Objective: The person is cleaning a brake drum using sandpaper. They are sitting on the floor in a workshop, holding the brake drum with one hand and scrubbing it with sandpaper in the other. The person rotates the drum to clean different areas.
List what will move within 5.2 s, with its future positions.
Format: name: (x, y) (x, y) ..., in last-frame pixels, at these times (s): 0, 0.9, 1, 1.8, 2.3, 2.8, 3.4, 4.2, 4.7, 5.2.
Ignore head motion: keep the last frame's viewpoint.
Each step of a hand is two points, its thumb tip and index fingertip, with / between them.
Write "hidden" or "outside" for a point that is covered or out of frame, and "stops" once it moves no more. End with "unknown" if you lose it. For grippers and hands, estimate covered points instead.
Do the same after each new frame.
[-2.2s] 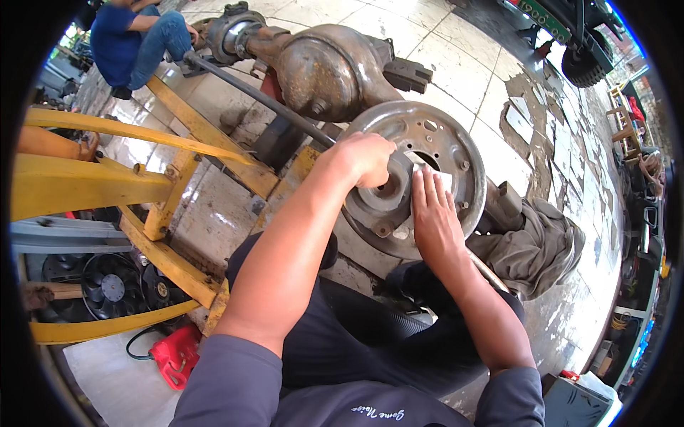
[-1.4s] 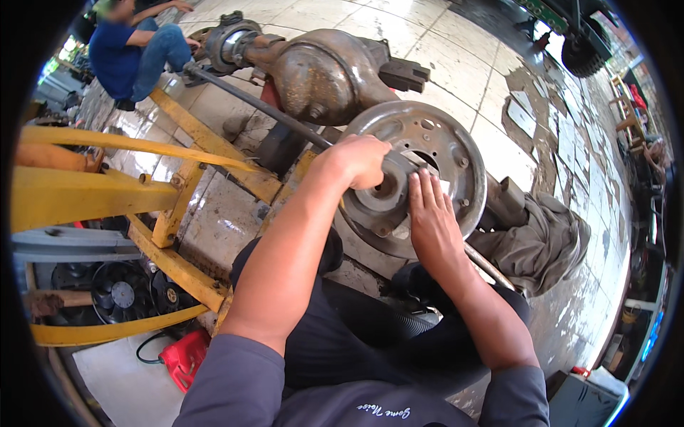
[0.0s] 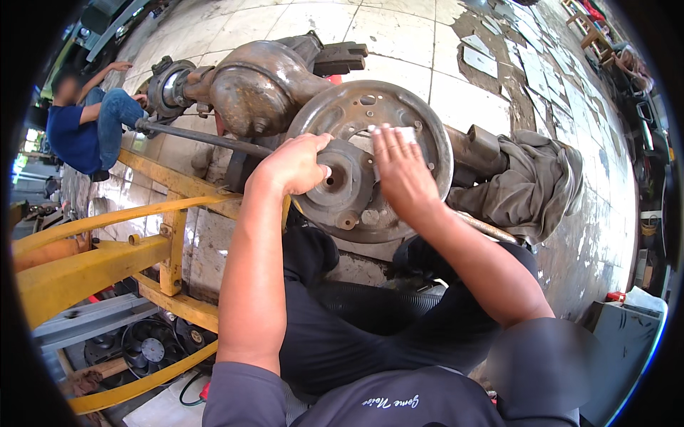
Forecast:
red-brown sandpaper with white backing: (399, 141) (386, 147) (384, 147) (385, 135) (375, 142) (384, 141) (389, 144) (376, 140) (382, 142) (389, 146)
right hand: (387, 170)/(378, 134) (385, 168)/(377, 133) (388, 165)/(381, 130) (382, 163)/(370, 128) (376, 173)/(360, 138) (388, 158)/(375, 122) (396, 155)/(384, 121) (381, 163)/(367, 130) (379, 170)/(365, 135) (393, 157)/(384, 123)

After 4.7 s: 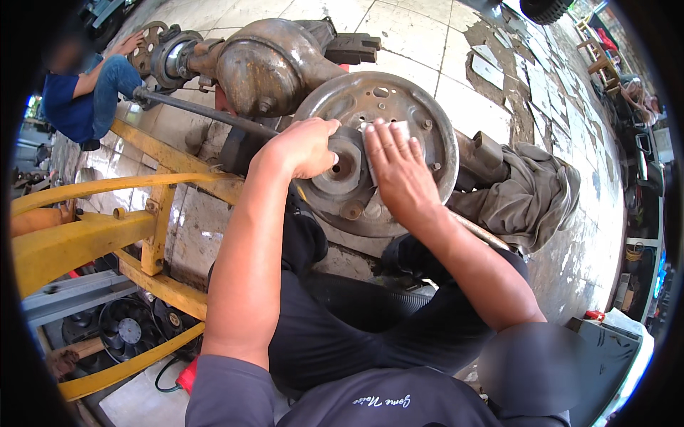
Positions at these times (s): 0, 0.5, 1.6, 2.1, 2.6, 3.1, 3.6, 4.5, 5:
round gray metal hub flange with bolt ears: (340, 167) (340, 166) (342, 170) (345, 173) (346, 177) (345, 177) (338, 160) (348, 173) (339, 151)
red-brown sandpaper with white backing: (389, 136) (396, 141) (378, 138) (386, 148) (398, 157) (397, 158) (398, 139) (385, 134) (424, 142)
left hand: (331, 160)/(331, 125) (333, 159)/(330, 125) (332, 168)/(319, 129) (335, 171)/(328, 131) (338, 175)/(334, 137) (337, 175)/(331, 137) (326, 162)/(295, 127) (355, 166)/(317, 132) (335, 152)/(310, 134)
right hand: (383, 164)/(373, 127) (398, 152)/(393, 117) (381, 166)/(369, 132) (395, 174)/(376, 142) (418, 179)/(396, 149) (409, 177)/(396, 153) (424, 160)/(401, 128) (432, 162)/(398, 130) (446, 160)/(423, 131)

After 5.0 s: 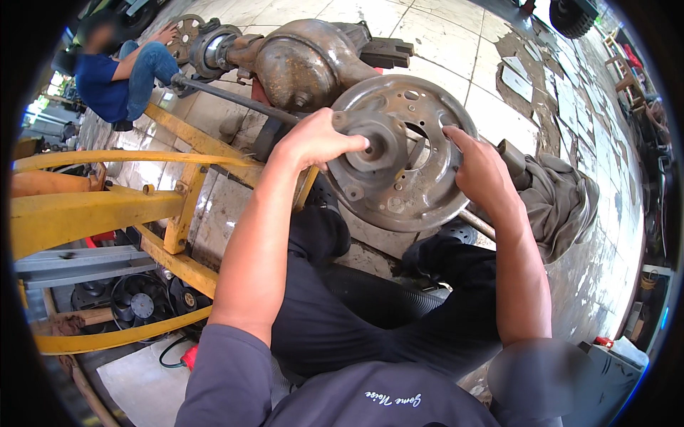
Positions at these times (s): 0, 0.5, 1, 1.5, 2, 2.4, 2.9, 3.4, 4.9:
round gray metal hub flange with bolt ears: (370, 147) (366, 149) (368, 150) (385, 149) stops
red-brown sandpaper with white backing: (451, 145) (443, 165) (448, 161) (425, 177) (424, 175) (419, 179) (419, 180) (421, 188) (416, 179)
left hand: (366, 147)/(343, 129) (368, 142)/(340, 132) (363, 144)/(331, 125) (379, 148)/(349, 143) (378, 144)/(351, 156) (378, 147)/(353, 148) (378, 145)/(352, 153) (377, 145)/(350, 157) (379, 146)/(355, 137)
right hand: (470, 164)/(450, 135) (457, 183)/(448, 164) (451, 167)/(446, 155) (428, 183)/(421, 176) (428, 182)/(422, 176) (422, 181)/(414, 174) (420, 181)/(411, 175) (424, 187)/(413, 180) (417, 181)/(413, 177)

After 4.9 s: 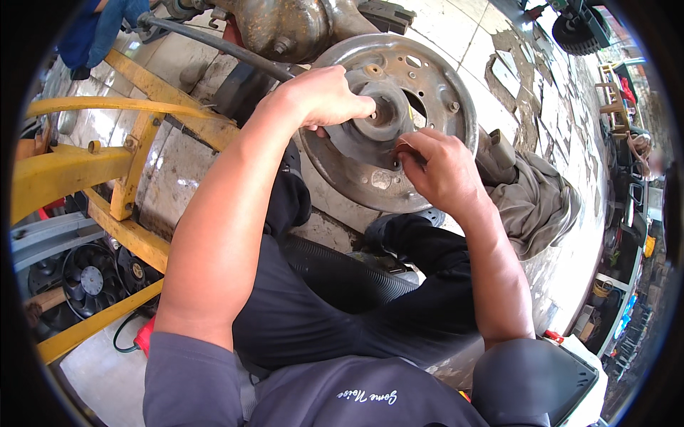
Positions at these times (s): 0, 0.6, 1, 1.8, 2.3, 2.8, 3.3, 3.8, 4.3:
left hand: (370, 111)/(339, 96) (371, 113)/(338, 97) (368, 109)/(333, 117) (370, 110)/(335, 118) (371, 110)/(335, 116) (372, 110)/(337, 116) (369, 108)/(333, 116) (369, 112)/(333, 94) (366, 110)/(328, 107)

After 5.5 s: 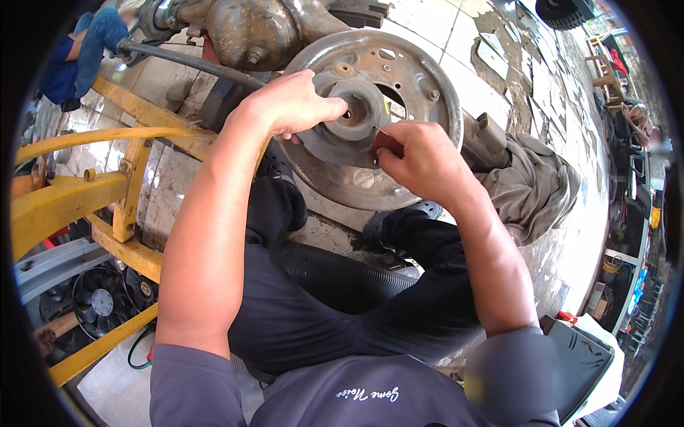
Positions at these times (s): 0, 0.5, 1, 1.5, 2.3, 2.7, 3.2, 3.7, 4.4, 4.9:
round gray metal hub flange with bolt ears: (348, 114) (350, 114) (351, 115) (350, 115) (352, 117) (353, 114) (352, 115) (354, 114) (341, 106) (327, 103)
red-brown sandpaper with white backing: (389, 146) (394, 149) (389, 154) (388, 155) (395, 156) (399, 155) (391, 165) (392, 162) (407, 132) (395, 139)
left hand: (345, 112)/(312, 98) (346, 113)/(311, 97) (350, 112)/(312, 95) (349, 112)/(314, 99) (344, 112)/(312, 125) (345, 108)/(313, 120) (348, 110)/(314, 108) (347, 110)/(314, 112) (336, 101)/(302, 94) (326, 99)/(293, 102)
right hand: (392, 152)/(387, 147) (390, 153)/(389, 153) (383, 160)/(383, 158) (384, 165)/(383, 164) (384, 166)/(383, 167) (389, 162)/(387, 162) (385, 171)/(385, 172) (388, 166)/(383, 165) (398, 144)/(401, 133) (396, 147)/(415, 143)

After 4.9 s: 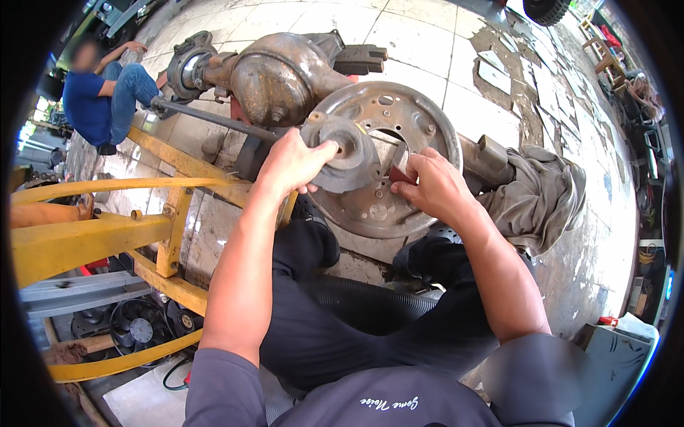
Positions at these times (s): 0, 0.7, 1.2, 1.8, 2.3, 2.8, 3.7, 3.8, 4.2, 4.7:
red-brown sandpaper with white backing: (401, 174) (385, 194) (389, 186) (389, 171) (389, 176) (385, 162) (401, 159) (402, 149) (390, 168) (392, 160)
left hand: (337, 148)/(312, 152) (339, 153)/(295, 135) (343, 145)/(301, 133) unknown
right hand: (402, 181)/(419, 174) (374, 214)/(376, 172) (384, 208)/(381, 168) (398, 192)/(386, 154) (398, 188)/(388, 153) (400, 178)/(386, 142) (407, 173)/(398, 139) (412, 167)/(403, 132) (397, 181)/(387, 145) (393, 173)/(389, 142)

